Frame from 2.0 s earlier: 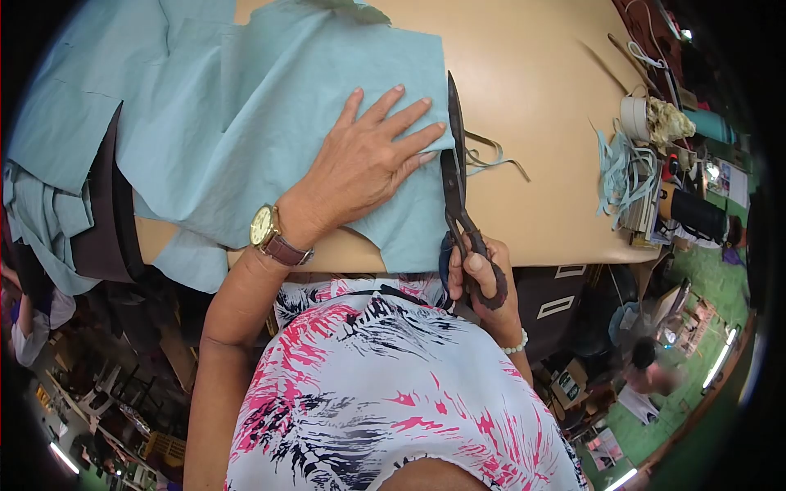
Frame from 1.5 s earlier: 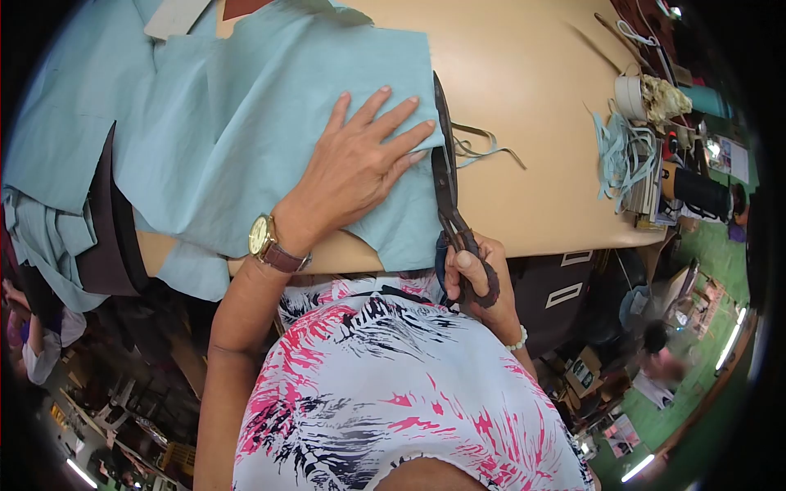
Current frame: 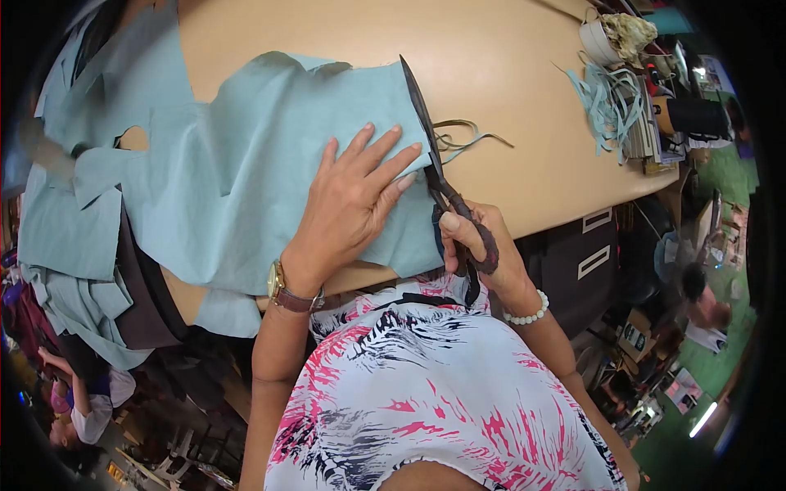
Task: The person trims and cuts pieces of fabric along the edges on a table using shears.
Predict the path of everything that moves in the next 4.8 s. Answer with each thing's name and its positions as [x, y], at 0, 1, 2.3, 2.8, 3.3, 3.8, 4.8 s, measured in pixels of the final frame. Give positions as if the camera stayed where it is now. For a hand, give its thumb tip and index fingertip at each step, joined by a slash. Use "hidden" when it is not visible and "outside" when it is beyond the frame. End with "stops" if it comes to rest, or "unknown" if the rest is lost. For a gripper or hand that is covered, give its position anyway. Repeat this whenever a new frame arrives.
large black shears: [438, 182] [452, 170] [460, 22] stops
large light blue fabric piece: [289, 172] [300, 163] [289, 178] [293, 191] [312, 181] [180, 132] [286, 122]
thin light blue fabric strip: [469, 139] [469, 139] [628, 75] hidden hidden hidden hidden
left hand: [398, 180]/[415, 146] [402, 185]/[413, 150] [395, 181]/[365, 129] [450, 254]/[447, 214] [184, 204]/[169, 204] unknown
right hand: [434, 216]/[446, 237] [436, 214]/[456, 233] [635, 70]/[632, 65] [388, 170]/[373, 138] [421, 99]/[418, 67] [394, 107]/[393, 94] [431, 113]/[425, 98]

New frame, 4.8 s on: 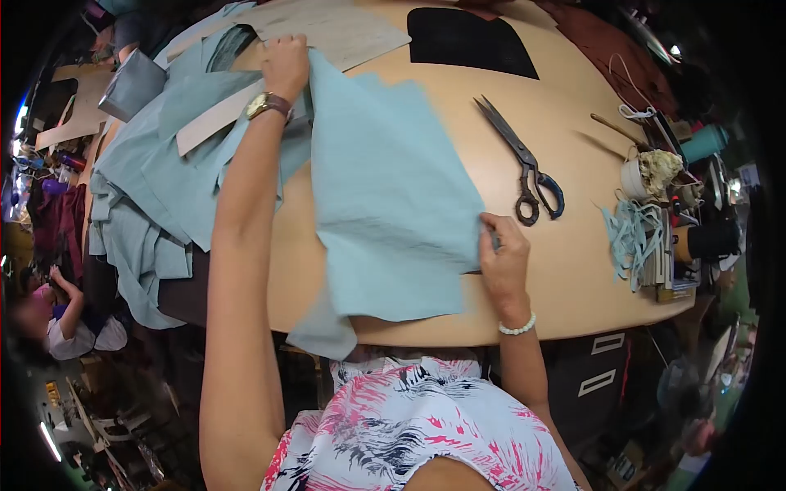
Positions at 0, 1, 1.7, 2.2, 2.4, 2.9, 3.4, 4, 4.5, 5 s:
large black shears: [526, 160] [527, 161] [512, 332] [499, 346] [497, 337] stops
large light blue fabric piece: [387, 203] [394, 204] [398, 210] [402, 220] [403, 226] [405, 229] [407, 230] [407, 236] [406, 248] [407, 249]
left hand: [306, 51]/[302, 44] [456, 139]/[447, 112] [457, 276]/[472, 262] [475, 278]/[486, 269] [477, 282]/[486, 271] [478, 283]/[489, 274] [478, 284]/[489, 275] [478, 291]/[490, 281] [478, 308]/[487, 297] [477, 308]/[488, 298]
right hand: [489, 229]/[487, 217] [535, 215]/[540, 196] [498, 377]/[505, 374] [479, 395]/[494, 394] [476, 382]/[494, 384] [475, 374]/[491, 376] [477, 376]/[494, 382] stops

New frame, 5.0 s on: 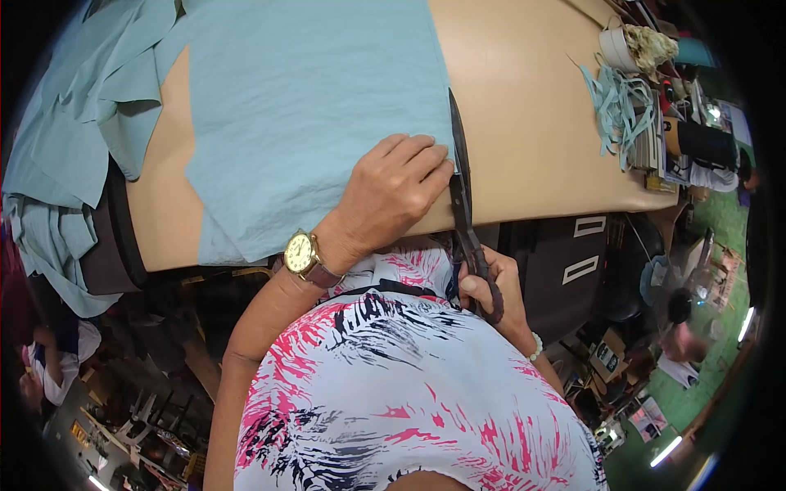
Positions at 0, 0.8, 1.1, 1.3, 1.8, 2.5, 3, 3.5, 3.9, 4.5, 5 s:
large black shears: [463, 212] [465, 222] [460, 206] [458, 206] [459, 213] [457, 192] [455, 194] [455, 204] [468, 194] [459, 175] [457, 188]
large light blue fabric piece: [317, 110] [319, 115] [318, 126] [318, 126] [321, 126] [321, 123] [322, 127] [321, 88] [318, 83] [315, 88] [316, 96]
left hand: [433, 179]/[447, 163] [432, 182]/[447, 168] [432, 198]/[447, 183] [433, 200]/[447, 184] [431, 202]/[446, 187] [429, 216]/[445, 200] [429, 222]/[442, 208] [423, 165]/[437, 111] [414, 150]/[438, 117] [411, 174]/[437, 138] [407, 178]/[435, 144]
right hand: [450, 282]/[466, 279] [450, 287]/[468, 287] [445, 268]/[460, 269] [442, 264]/[457, 267] [438, 270]/[457, 276] [433, 246]/[449, 255] [431, 246]/[447, 256] [433, 256]/[445, 265] [469, 247]/[470, 264] [464, 225]/[460, 245] [455, 237]/[459, 257]

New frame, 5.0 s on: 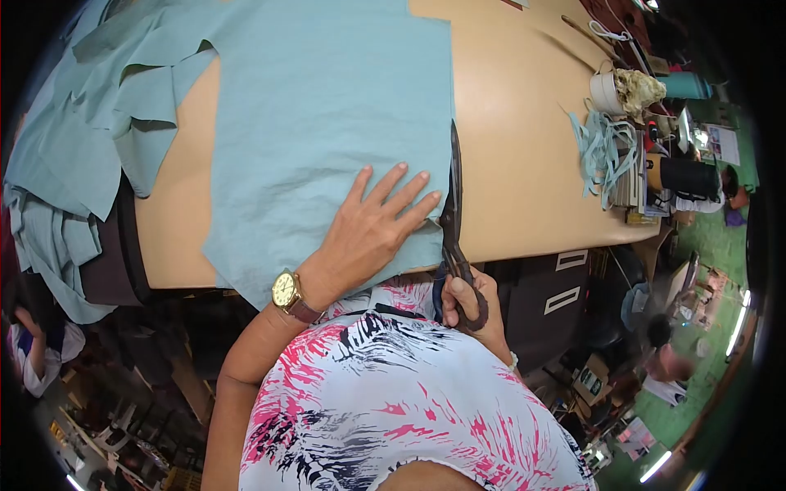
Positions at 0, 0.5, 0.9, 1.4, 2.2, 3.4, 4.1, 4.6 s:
large black shears: [451, 233] [451, 237] [456, 218] [452, 229] [458, 226] [468, 205] [466, 212] [464, 217]
large light blue fabric piece: [329, 141] [336, 137] [338, 141] [340, 146] [348, 155] [347, 161] stops
right hand: [447, 277]/[449, 294] [444, 278]/[443, 295] [462, 259]/[448, 276] [448, 268]/[444, 288] [448, 255]/[441, 272] [467, 235]/[452, 259] [461, 240]/[451, 264] [456, 245]/[448, 268]

